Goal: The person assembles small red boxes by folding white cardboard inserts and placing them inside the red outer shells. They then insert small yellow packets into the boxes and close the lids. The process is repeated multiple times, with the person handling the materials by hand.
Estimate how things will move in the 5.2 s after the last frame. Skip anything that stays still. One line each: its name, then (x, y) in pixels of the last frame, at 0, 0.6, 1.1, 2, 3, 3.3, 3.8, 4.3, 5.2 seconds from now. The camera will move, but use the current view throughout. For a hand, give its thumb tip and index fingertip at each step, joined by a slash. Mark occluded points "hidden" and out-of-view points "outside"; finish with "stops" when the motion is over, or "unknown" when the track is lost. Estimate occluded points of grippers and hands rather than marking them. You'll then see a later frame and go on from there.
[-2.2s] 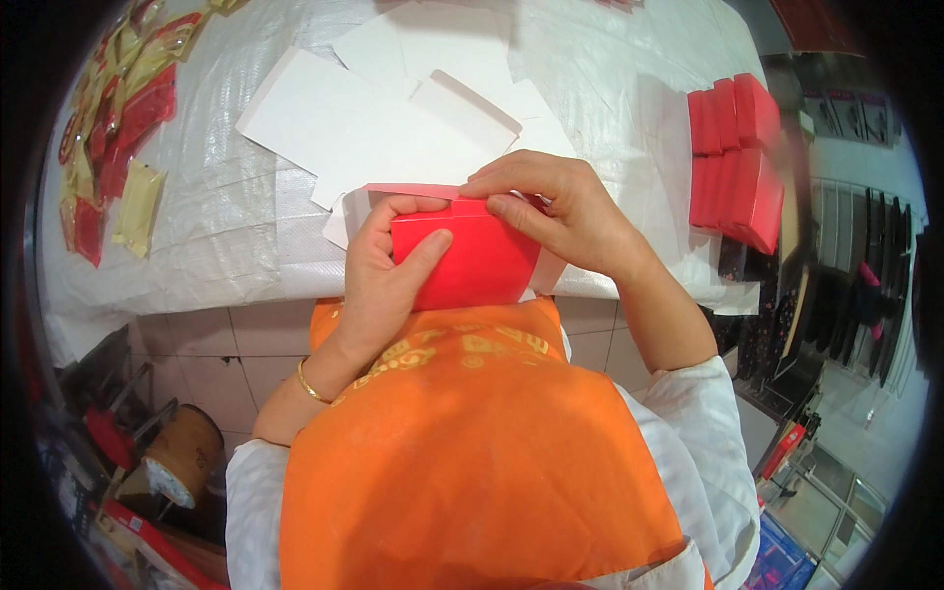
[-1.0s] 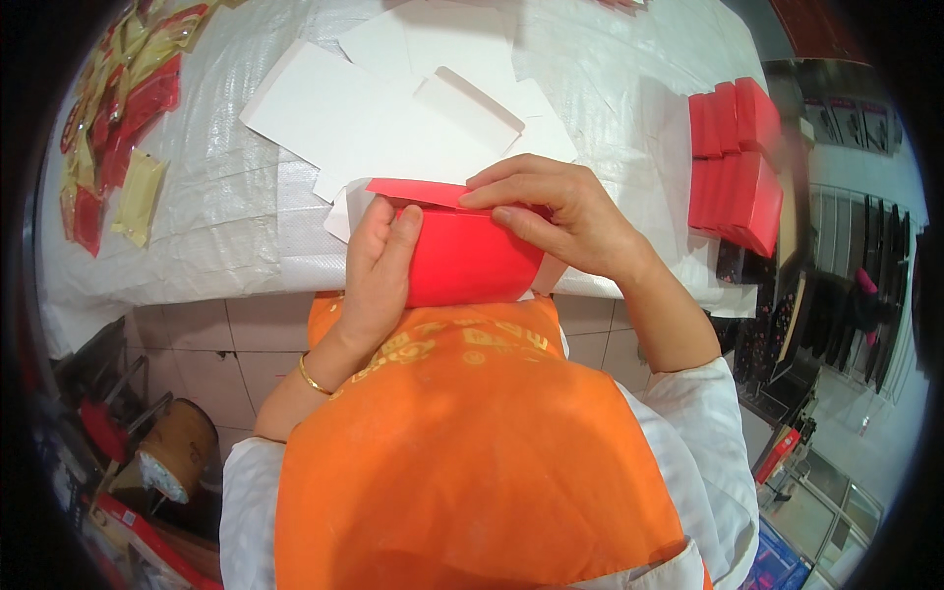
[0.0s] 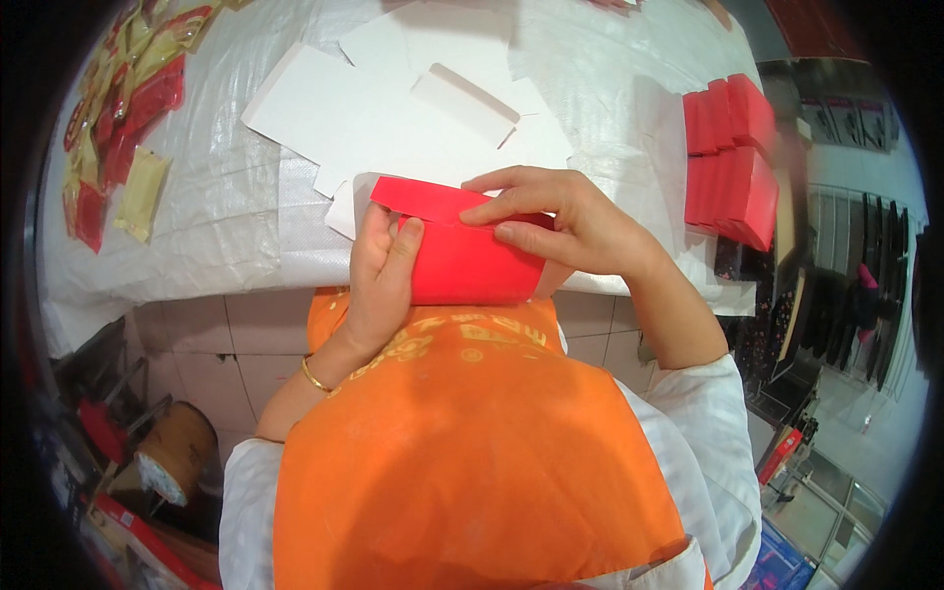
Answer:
red cardboard box: (465, 248) (463, 251) (487, 217) (466, 245) (458, 250) (474, 263) (478, 272) (481, 273) (498, 123)
left hand: (414, 218)/(421, 186) (421, 221)/(424, 191) (409, 152)/(397, 113) (379, 181)/(405, 176) (409, 169)/(424, 167) (414, 170)/(433, 168) (427, 195)/(447, 192) (438, 203)/(465, 199) (394, 208)/(380, 167)
right hand: (507, 229)/(472, 220) (513, 259)/(468, 218) (527, 175)/(502, 103) (544, 185)/(525, 181) (514, 188)/(498, 184) (536, 199)/(526, 184) (536, 217)/(513, 201) (538, 220)/(508, 206) (561, 134)/(557, 107)

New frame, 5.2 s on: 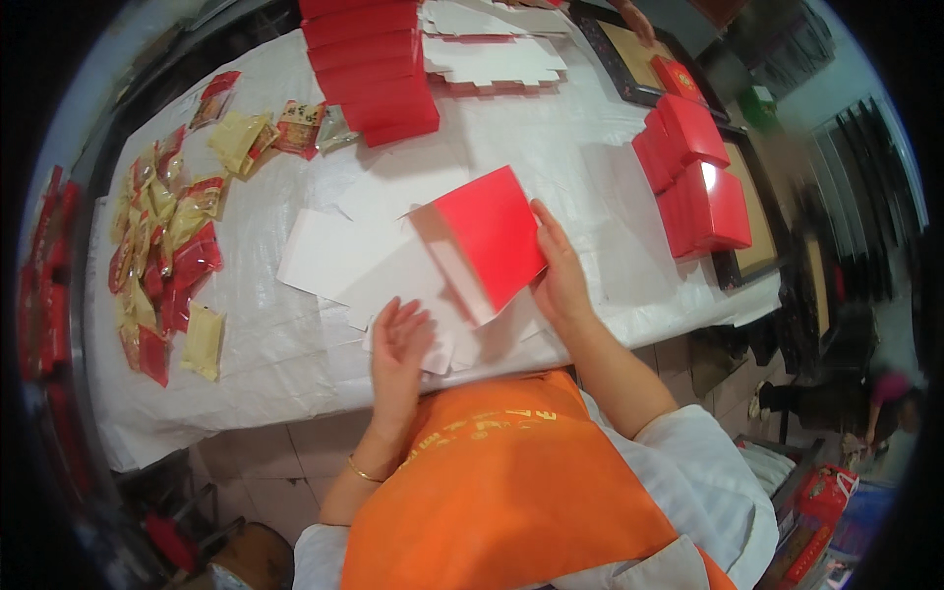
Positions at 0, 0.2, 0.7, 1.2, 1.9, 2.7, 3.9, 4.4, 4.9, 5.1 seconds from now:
red cardboard box: (484, 240) (395, 284) (455, 303) (428, 323) (307, 418) (319, 364) (455, 358) (375, 302) (466, 318) (483, 329)
yellow snack packet: (204, 341) (204, 341) (204, 341) (204, 341) (204, 341) (304, 219) hidden (354, 283) (449, 303) (473, 312)
red and white foldable box blank: (386, 263) (386, 263) (386, 263) (386, 263) (386, 263) (386, 263) (386, 263) (495, 264) (445, 224) (445, 224)
pile of flat white cardboard blanks: (406, 229) (406, 229) (406, 229) (406, 229) (406, 229) (406, 229) (406, 229) (466, 269) (432, 232) (432, 232)
left hand: (419, 331)/(402, 300) (401, 320)/(389, 302) (431, 297)/(412, 265) (404, 319)/(390, 279) (293, 435)/(280, 422) (297, 379)/(287, 367) (445, 360)/(413, 318) (351, 315)/(332, 295) (452, 326)/(421, 293) (465, 336)/(423, 292)
right hand: (534, 233)/(527, 209) (447, 303)/(459, 257) (482, 291)/(489, 263) (441, 311)/(457, 286) (288, 325)/(262, 309) (312, 243)/(295, 231) (478, 331)/(454, 287) (566, 305)/(584, 273) (542, 283)/(527, 253) (534, 293)/(513, 275)

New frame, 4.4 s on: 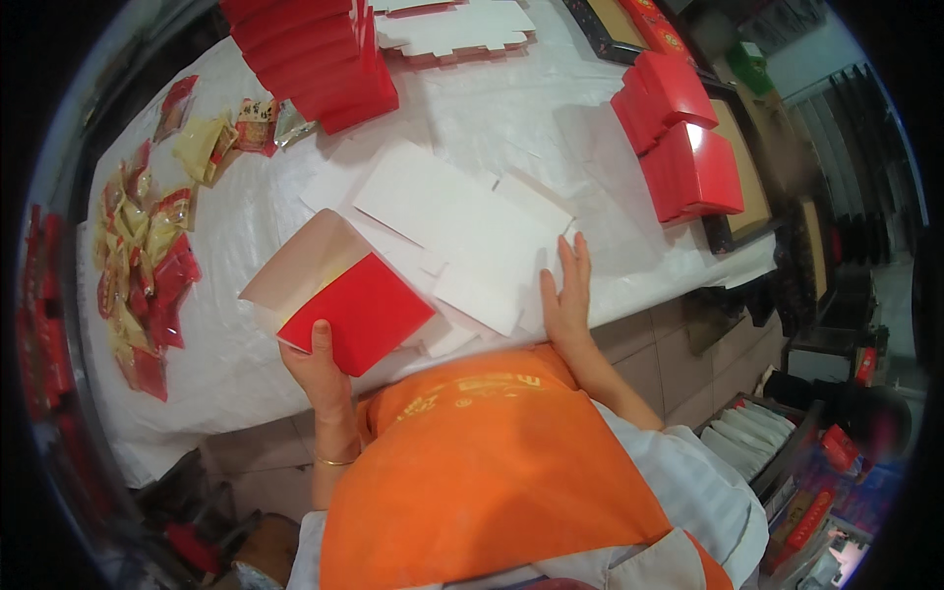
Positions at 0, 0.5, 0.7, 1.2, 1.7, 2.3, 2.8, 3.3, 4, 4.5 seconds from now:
red cardboard box: (344, 299) (430, 305) (449, 317) (455, 329) stops
yellow snack packet: (322, 283) (410, 292) (433, 301) (453, 306) hidden hidden hidden hidden hidden hidden
red and white foldable box blank: (469, 239) (407, 208) stops
pile of flat white cardboard blanks: (435, 251) (395, 216) stops
left hand: (321, 318)/(302, 298) (423, 316)/(389, 284) (435, 325)/(390, 284) (402, 318)/(410, 306) (410, 327)/(395, 311) (419, 339)/(396, 315) (413, 340)/(419, 310) (411, 320)/(420, 305) (410, 335)/(422, 316) (408, 344)/(421, 319)
right hand: (545, 277)/(561, 242) (509, 264)/(491, 233) (501, 276)/(478, 259) (501, 284)/(483, 270) (505, 297)/(477, 285) (499, 307)/(488, 291) (496, 304)/(480, 281) (496, 301)/(483, 289) (498, 306)/(473, 299) (499, 317)/(469, 308)

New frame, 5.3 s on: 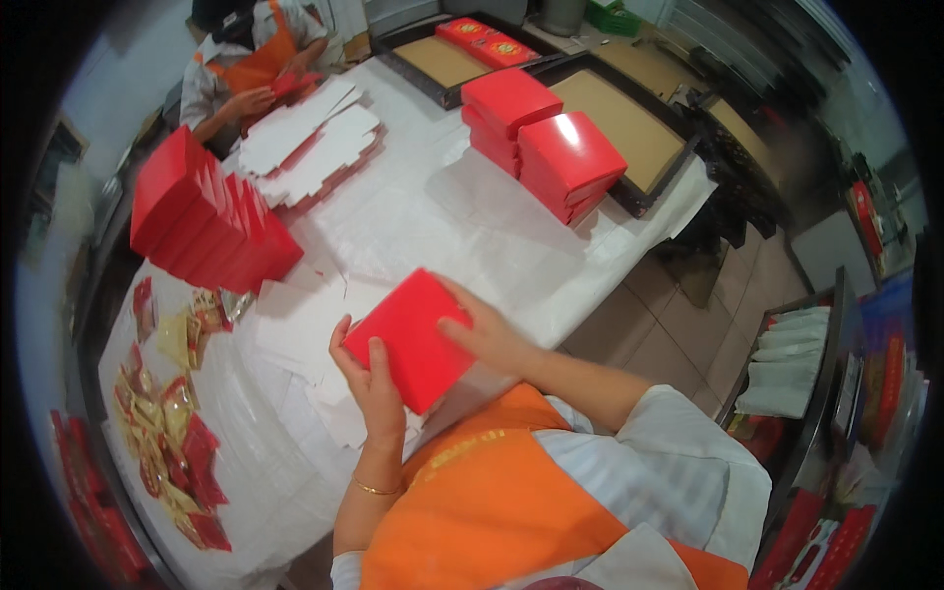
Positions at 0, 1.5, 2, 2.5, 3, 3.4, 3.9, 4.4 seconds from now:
red cardboard box: (413, 339) (501, 93) stops
red and white foldable box blank: hidden (345, 359) (344, 376) (354, 396) (355, 402) (350, 400) (355, 399) (364, 401)
left hand: (370, 343)/(347, 321) (356, 413)/(346, 392) (359, 429)/(356, 419) (392, 408)/(374, 387) (402, 423)/(395, 412) (397, 412)/(398, 398) (416, 423)/(411, 411) (416, 423)/(410, 409)
right hand: (438, 326)/(436, 277) (390, 291)/(379, 274) (400, 320)/(399, 313) (389, 334)/(381, 326) (379, 323)/(368, 322) (422, 396)/(400, 385) (418, 383)/(405, 377) (389, 330)/(385, 329)

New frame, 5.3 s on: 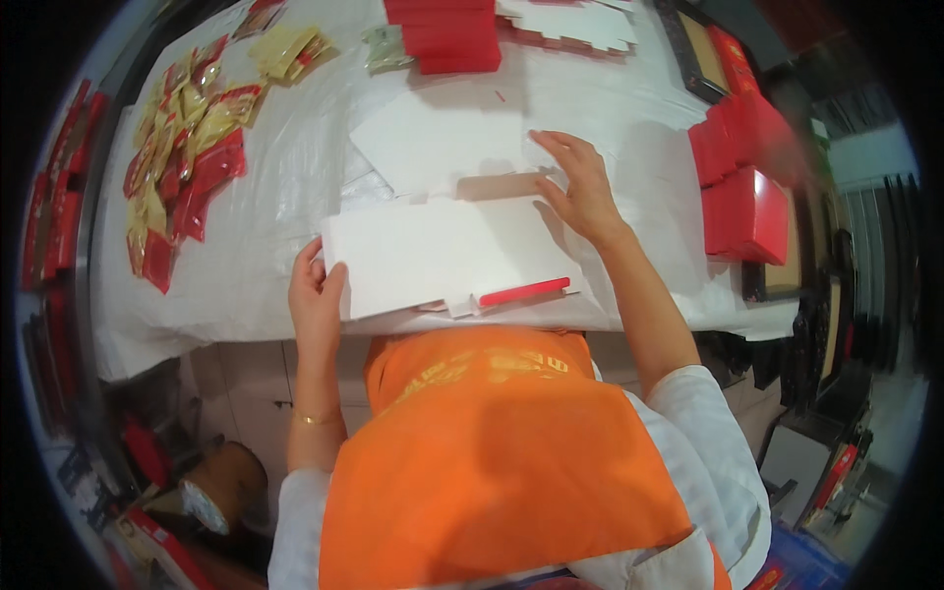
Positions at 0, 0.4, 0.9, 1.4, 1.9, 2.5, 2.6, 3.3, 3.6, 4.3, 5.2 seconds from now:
red and white foldable box blank: (447, 251) (475, 267) (473, 276) (487, 265) (499, 271) (467, 281) (467, 279) (466, 258) (459, 259) (453, 287) (442, 295)
left hand: (342, 267)/(323, 232) (375, 306)/(350, 224) (363, 301)/(381, 240) (396, 297)/(410, 269) (479, 317)/(501, 285) (466, 319)/(469, 302) (475, 321)/(486, 304) (457, 305)/(464, 300) (453, 311)/(459, 300) (430, 291)/(425, 262) (430, 303)/(416, 273)
right hand: (550, 172)/(540, 147) (593, 237)/(596, 231) (584, 227)/(585, 225) (569, 210)/(565, 198) (533, 229)/(530, 206) (487, 245)/(462, 223) (485, 244)/(458, 223) (495, 304)/(513, 292) (493, 238)/(488, 228) (445, 227)/(439, 223) (452, 252)/(437, 246)

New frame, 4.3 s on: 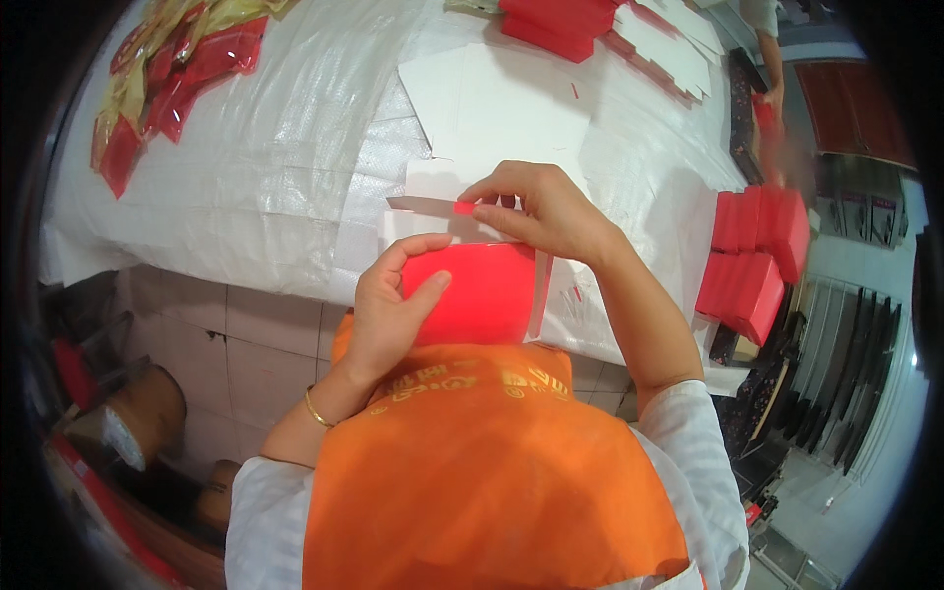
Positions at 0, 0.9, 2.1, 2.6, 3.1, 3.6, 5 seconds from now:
red and white foldable box blank: (469, 280) (461, 290) stops
left hand: (443, 278)/(444, 242) (444, 295)/(434, 255) (444, 298)/(435, 262) (449, 304)/(441, 272) (451, 310)/(448, 267) (449, 291)/(439, 246) (443, 293)/(431, 245)
right hand: (481, 211)/(472, 202) (487, 245)/(470, 233) (495, 258)/(478, 250) (495, 266)/(485, 261) (500, 281)/(486, 275) (496, 269)/(484, 266) (500, 280)/(459, 270)

